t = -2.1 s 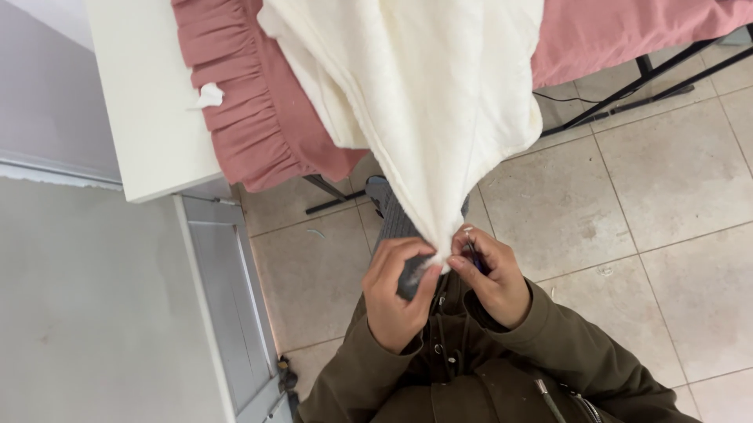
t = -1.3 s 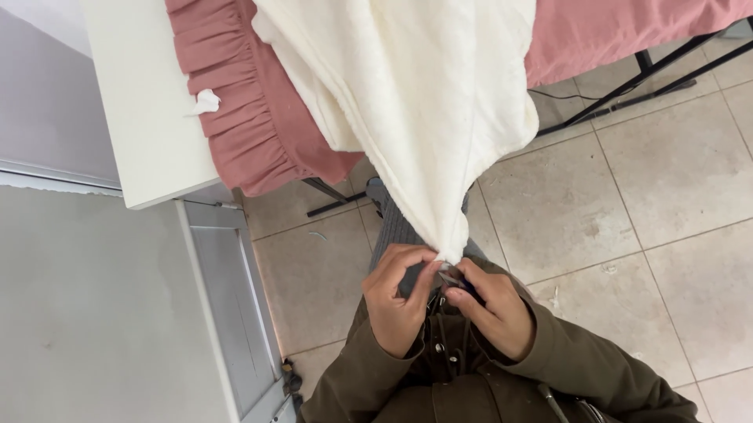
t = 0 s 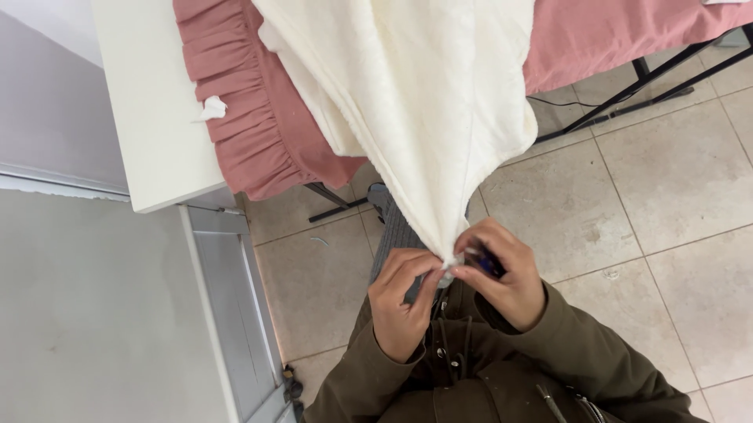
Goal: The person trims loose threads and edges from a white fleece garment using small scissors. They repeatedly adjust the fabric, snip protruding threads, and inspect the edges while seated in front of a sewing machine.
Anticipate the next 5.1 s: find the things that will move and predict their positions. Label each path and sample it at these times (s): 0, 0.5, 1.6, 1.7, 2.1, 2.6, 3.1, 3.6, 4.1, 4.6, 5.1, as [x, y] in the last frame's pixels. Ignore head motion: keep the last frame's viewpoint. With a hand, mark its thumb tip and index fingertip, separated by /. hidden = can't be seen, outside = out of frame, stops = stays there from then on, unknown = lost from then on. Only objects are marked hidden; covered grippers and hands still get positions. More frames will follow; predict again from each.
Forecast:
white fleece garment: [415, 106] [416, 106] [411, 104] [410, 104] [411, 103] [414, 104] [413, 104] [409, 105] [400, 103] [404, 100] [408, 101]
small dark-handled scissors: [484, 258] [482, 260] [460, 280] [460, 279] [455, 273] [488, 254] [484, 255] [484, 253] [456, 273] [451, 258] [468, 244]
left hand: [441, 268]/[438, 263] [436, 264]/[435, 258] [434, 262]/[432, 256] [434, 262]/[434, 255] [436, 263]/[436, 255] [437, 262]/[436, 256] [426, 258]/[424, 253] [427, 255]/[425, 251] [428, 255]/[424, 247] [431, 257]/[430, 247] [427, 256]/[424, 250]
right hand: [454, 271]/[462, 250] [459, 254]/[461, 252] [454, 290]/[448, 281] [453, 289]/[445, 281] [458, 283]/[449, 294] [456, 271]/[460, 252] [456, 250]/[462, 245] [461, 253]/[464, 246] [447, 280]/[444, 262] [455, 269]/[445, 272] [442, 250]/[445, 237]

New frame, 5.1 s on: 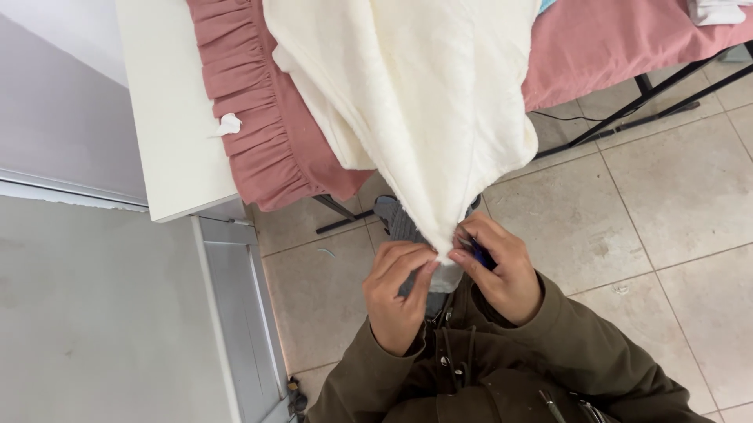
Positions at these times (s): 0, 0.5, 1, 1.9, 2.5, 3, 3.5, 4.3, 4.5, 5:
small dark-handled scissors: [476, 249] [477, 248] [463, 278] [476, 275] [476, 242] [470, 247] [469, 287] [456, 273] [458, 271] [484, 241]
right hand: [450, 255]/[454, 242] [457, 255]/[457, 251] [457, 286]/[453, 266] [463, 274]/[456, 281] [455, 249]/[455, 249] [459, 258]/[458, 256] [465, 296]/[458, 287] [463, 280]/[453, 297] [466, 278]/[459, 296] [460, 250]/[463, 252]

